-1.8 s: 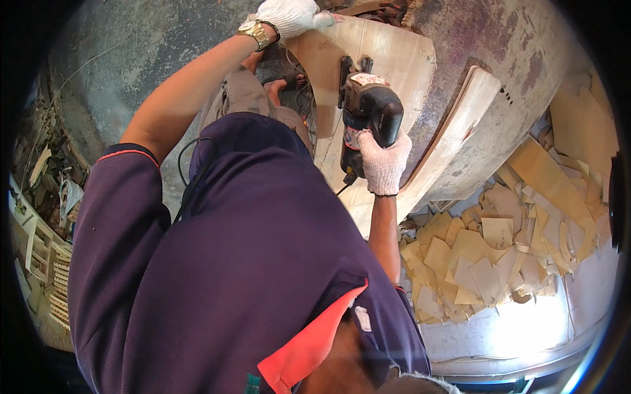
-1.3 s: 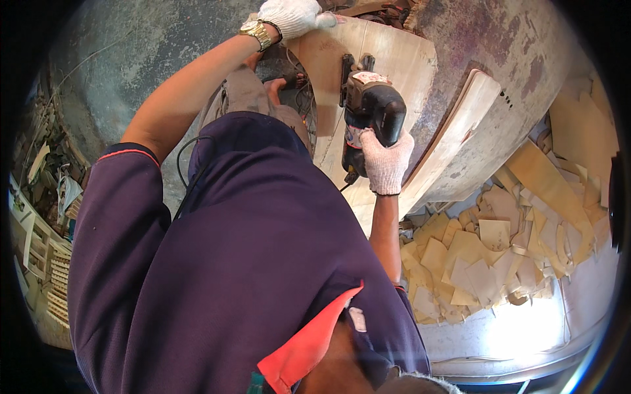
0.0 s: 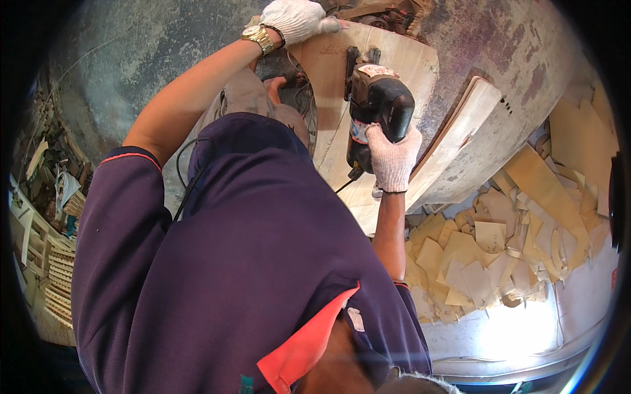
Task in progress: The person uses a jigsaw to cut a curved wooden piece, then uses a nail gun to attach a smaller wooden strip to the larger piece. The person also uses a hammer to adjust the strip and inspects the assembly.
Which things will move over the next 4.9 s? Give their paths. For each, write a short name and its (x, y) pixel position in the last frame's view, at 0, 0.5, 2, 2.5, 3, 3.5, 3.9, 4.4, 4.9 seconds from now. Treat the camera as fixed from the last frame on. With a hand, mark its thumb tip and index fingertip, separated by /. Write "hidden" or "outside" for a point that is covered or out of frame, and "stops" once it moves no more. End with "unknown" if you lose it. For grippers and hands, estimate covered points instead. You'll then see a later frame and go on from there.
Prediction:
dark blue jigsaw: (376, 109) (378, 105) (385, 92) (387, 87) (389, 83) (380, 83) (367, 148) (346, 156) (361, 194)
curved plywood offcut: (328, 86) (327, 85) (327, 84) (326, 84) (326, 84) (269, 18) (108, 23) hidden (331, 207)
left hand: (337, 27)/(310, 26) (336, 27)/(307, 28) (337, 29)/(304, 34) (337, 32)/(310, 30) (331, 33)/(308, 31) outside unknown
right hand: (369, 124)/(376, 111) (371, 121)/(377, 108) (375, 106)/(383, 94) (380, 101)/(384, 85) (382, 94)/(387, 84) (384, 97)/(386, 91) (379, 172)/(381, 162) (345, 178)/(337, 181) (319, 233)/(340, 249)

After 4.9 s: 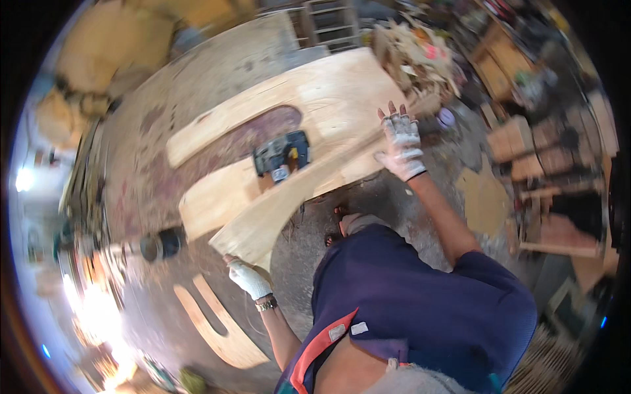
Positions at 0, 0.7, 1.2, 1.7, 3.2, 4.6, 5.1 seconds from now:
dark blue jigsaw: (281, 158) (281, 158) (281, 158) (281, 158) (292, 166) (167, 200) (159, 205)
curved plywood offcut: (291, 197) (436, 135) (445, 73) (409, 41) hidden hidden hidden
large U-shaped plywood panel: (317, 113) (317, 113) (317, 113) (317, 113) (317, 113) (214, 157) (211, 151)
left hand: (225, 260)/(241, 262) (361, 139)/(349, 122) (363, 159)/(354, 154) (391, 161)/(384, 161) (244, 268)/(236, 269) (150, 203)/(162, 214) (149, 249)/(155, 252)
right hand: (378, 156)/(381, 119) (425, 221)/(426, 227) (446, 112)/(448, 122) (409, 61)/(412, 59) (310, 139)/(323, 138) (221, 174)/(216, 183) (207, 170)/(205, 179)

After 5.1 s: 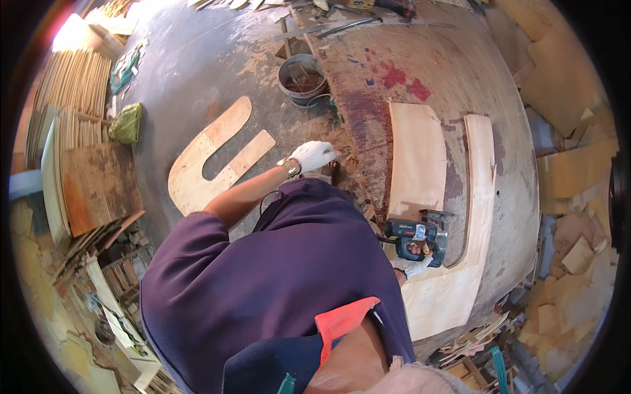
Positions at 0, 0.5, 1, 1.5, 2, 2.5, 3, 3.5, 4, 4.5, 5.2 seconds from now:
dark blue jigsaw: (418, 238) (375, 144) (371, 57) (367, 53) hidden hidden hidden hidden hidden hidden hidden
clear air hose with metal coupler: hidden hidden (225, 237) (225, 237) (225, 237) (225, 237) (225, 237) (225, 237) (225, 237) (225, 237) (145, 330)
left hand: (337, 154)/(328, 154) (259, 181)/(260, 187) (256, 217)/(267, 224) (304, 239)/(310, 243) (292, 289)/(307, 284) (278, 316)/(286, 310) (236, 332)/(239, 327) (181, 341)/(182, 337) (142, 336)/(143, 331) (138, 326)/(140, 329) (139, 327)/(141, 325)
right hand: (432, 252)/(423, 248) (413, 144)/(399, 148) (396, 58)/(389, 57) (373, 57)/(373, 63) (360, 77)/(366, 84) (245, 227)/(246, 220) (223, 253)/(226, 247) (190, 279)/(193, 270) (163, 312)/(167, 307) (165, 333)/(165, 330) (144, 340)/(144, 338)

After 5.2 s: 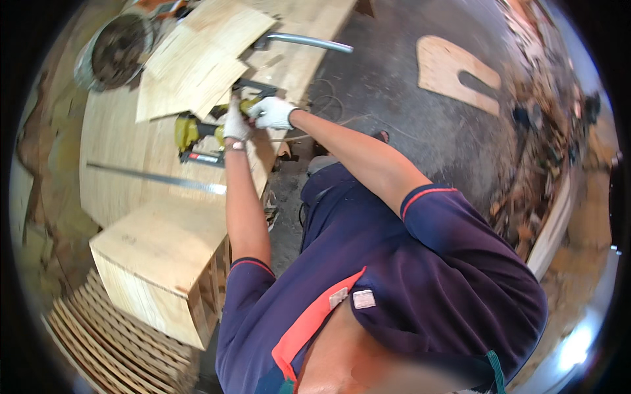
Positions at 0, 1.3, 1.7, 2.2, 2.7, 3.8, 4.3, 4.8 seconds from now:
clear air hose with metal coupler: (306, 110) (339, 125) (340, 145) (409, 122) (499, 237) (571, 157) (573, 152) (574, 175)
left hand: (235, 97)/(249, 99) (297, 168)/(297, 169) (312, 167)/(311, 168) (386, 116)/(390, 117) (526, 104)/(524, 108) (571, 152)/(576, 151) (574, 143)/(572, 144) (546, 133)/(545, 130)
right hand: (257, 126)/(253, 122) (310, 147)/(307, 144) (312, 169)/(306, 162) (424, 153)/(421, 146) (548, 198)/(550, 183) (565, 172)/(567, 169) (574, 159)/(571, 157) (575, 173)/(573, 174)

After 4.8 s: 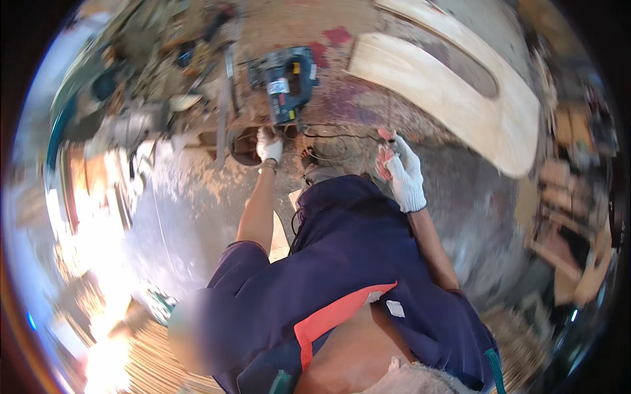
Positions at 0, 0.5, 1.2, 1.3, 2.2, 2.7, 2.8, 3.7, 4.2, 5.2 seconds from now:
clear air hose with metal coupler: (388, 146) (402, 146) (424, 174) (440, 184) (537, 221) (495, 190) (486, 186) (520, 91) (504, 88) (499, 75)
yellow pneumatic nail gun: hidden hidden (276, 178) (290, 161) (594, 137) (471, 87) (469, 99) (482, 30) (457, 23) (442, 12)
left hand: (278, 133)/(270, 131) (280, 132)/(276, 126) (284, 171)/(284, 172) (297, 159)/(300, 160) unknown
right hand: (384, 154)/(379, 134) (409, 140)/(393, 133) (419, 174)/(432, 151) (434, 187)/(450, 161) (526, 230)/(565, 214) (474, 115)/(486, 94) (469, 123)/(476, 105) (483, 35)/(483, 33) (457, 25)/(457, 22) (443, 15)/(445, 15)

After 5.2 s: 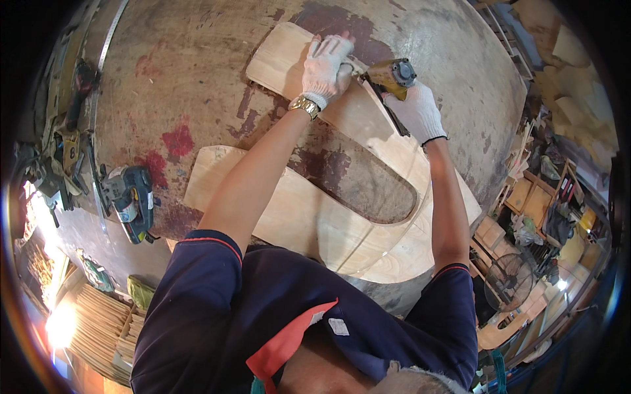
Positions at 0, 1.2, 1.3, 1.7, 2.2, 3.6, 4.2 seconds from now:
clear air hose with metal coupler: (404, 231) (400, 227) (397, 226) (410, 224) (404, 229) (411, 219) (403, 219)
yellow pneumatic nail gun: (390, 85) (384, 84) (373, 84) (404, 89) (388, 82) (415, 97) (402, 90)
left hand: (349, 65)/(355, 45) (336, 62)/(341, 34) (335, 62)/(340, 34) (334, 61)/(338, 34) (338, 58)/(342, 36) (338, 51)/(340, 36) (341, 50)/(341, 34)
right hand: (385, 94)/(396, 87) (375, 96)/(385, 86) (371, 93)/(383, 84) (397, 97)/(408, 89) (384, 94)/(395, 87) (401, 101)/(409, 93) (391, 96)/(400, 90)

